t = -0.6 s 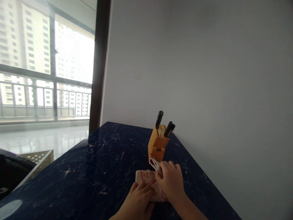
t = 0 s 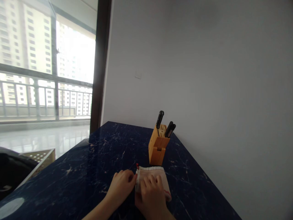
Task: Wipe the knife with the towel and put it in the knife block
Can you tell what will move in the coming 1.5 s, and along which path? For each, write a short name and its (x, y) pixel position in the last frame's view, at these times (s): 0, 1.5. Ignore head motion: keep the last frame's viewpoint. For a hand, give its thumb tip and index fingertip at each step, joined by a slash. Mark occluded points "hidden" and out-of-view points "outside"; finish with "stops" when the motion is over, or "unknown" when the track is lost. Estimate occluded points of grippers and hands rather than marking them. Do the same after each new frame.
pink patterned towel: (154, 180) (169, 177)
left hand: (135, 174)/(134, 182) (158, 155)/(151, 147)
right hand: (138, 190)/(140, 187) (185, 178)/(185, 183)

